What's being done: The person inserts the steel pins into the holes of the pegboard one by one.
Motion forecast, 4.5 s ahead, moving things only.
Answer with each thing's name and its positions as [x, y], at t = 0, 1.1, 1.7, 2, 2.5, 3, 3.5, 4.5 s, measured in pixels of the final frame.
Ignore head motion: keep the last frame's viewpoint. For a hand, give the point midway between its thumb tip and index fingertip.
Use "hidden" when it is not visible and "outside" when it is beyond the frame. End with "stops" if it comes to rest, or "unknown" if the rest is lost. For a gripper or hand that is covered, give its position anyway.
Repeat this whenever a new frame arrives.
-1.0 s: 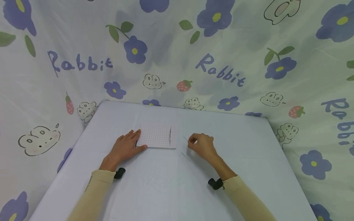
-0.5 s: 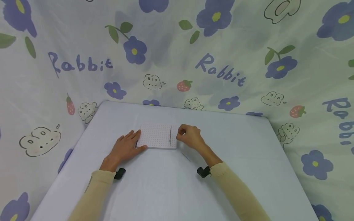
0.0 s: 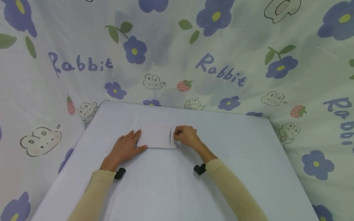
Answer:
right hand: [168, 137] [171, 134] [183, 141] [182, 152] [181, 160] stops

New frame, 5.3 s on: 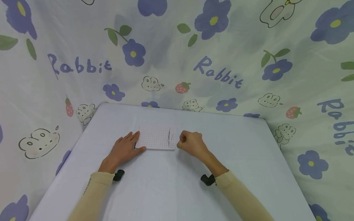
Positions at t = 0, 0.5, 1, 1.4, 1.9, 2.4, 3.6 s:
right hand: [176, 144] [169, 140] [167, 140] [167, 141] [166, 141] [166, 141] [200, 127]

